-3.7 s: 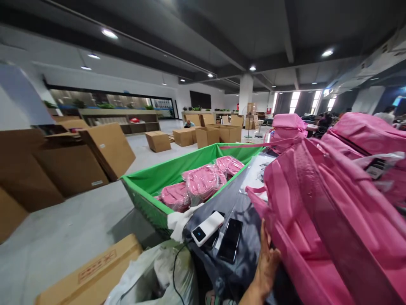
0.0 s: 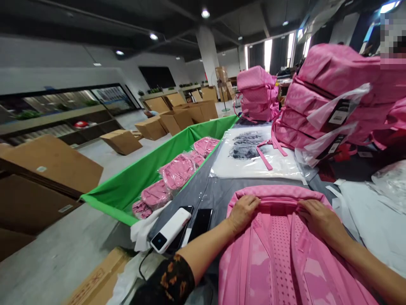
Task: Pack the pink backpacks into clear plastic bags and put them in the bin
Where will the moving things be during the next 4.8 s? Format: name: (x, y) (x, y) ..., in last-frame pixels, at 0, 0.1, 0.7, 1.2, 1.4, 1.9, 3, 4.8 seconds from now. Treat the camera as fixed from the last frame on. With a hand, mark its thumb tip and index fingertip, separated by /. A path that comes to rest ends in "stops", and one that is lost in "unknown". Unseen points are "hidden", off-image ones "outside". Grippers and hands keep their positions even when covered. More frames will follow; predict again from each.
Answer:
pink backpack: (282, 254) (281, 252) (282, 239) (282, 243) (281, 247) (275, 248) (277, 260) (261, 238)
left hand: (259, 206)/(262, 203) (259, 192)/(260, 194) (282, 203)/(265, 182) (278, 195)/(270, 182) (266, 186)/(265, 181) (292, 303)/(281, 297) (277, 230)/(270, 205) (261, 186)/(260, 192)
right hand: (299, 208)/(296, 205) (291, 196)/(291, 196) (291, 181)/(286, 178) (288, 185)/(286, 179) (276, 248)/(265, 234) (276, 230)/(266, 220) (279, 211)/(274, 201) (256, 187)/(262, 196)

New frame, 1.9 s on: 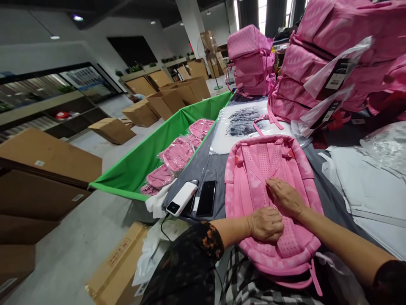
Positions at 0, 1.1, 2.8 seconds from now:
pink backpack: (271, 202) (273, 209) (259, 190)
left hand: (284, 233)/(276, 231) (273, 187)/(267, 168) (258, 148)/(257, 155)
right hand: (272, 187)/(264, 181) (275, 173)/(271, 166) (253, 150)/(259, 160)

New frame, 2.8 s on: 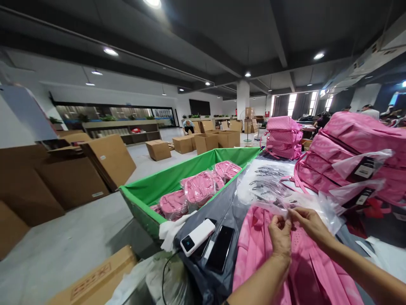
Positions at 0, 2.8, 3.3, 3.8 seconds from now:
pink backpack: (289, 263) (300, 296) (300, 275) (300, 257)
clear plastic bag: (285, 193) (304, 291) (302, 273) (301, 257)
left hand: (293, 212)/(288, 219) (225, 269)/(225, 263) unknown

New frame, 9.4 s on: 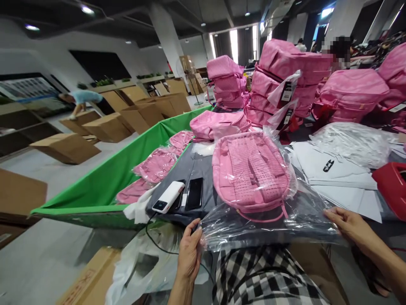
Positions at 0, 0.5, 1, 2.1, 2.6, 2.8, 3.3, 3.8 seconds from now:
clear plastic bag: (254, 186) (257, 185) (256, 180) (258, 180) (252, 178) stops
left hand: (201, 226)/(199, 220) (207, 230)/(205, 232) (187, 213)/(200, 222) (248, 197)/(245, 207) (251, 198)/(244, 209) (251, 199)/(241, 209) (252, 198)/(240, 209) (248, 197)/(243, 208)

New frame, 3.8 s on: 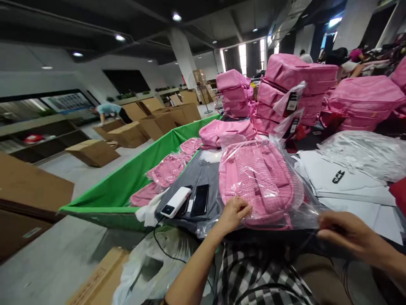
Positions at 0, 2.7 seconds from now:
clear plastic bag: (259, 187) (261, 179)
left hand: (252, 206)/(246, 216) (234, 207)/(232, 211)
right hand: (316, 226)/(324, 230) (268, 218)/(281, 220)

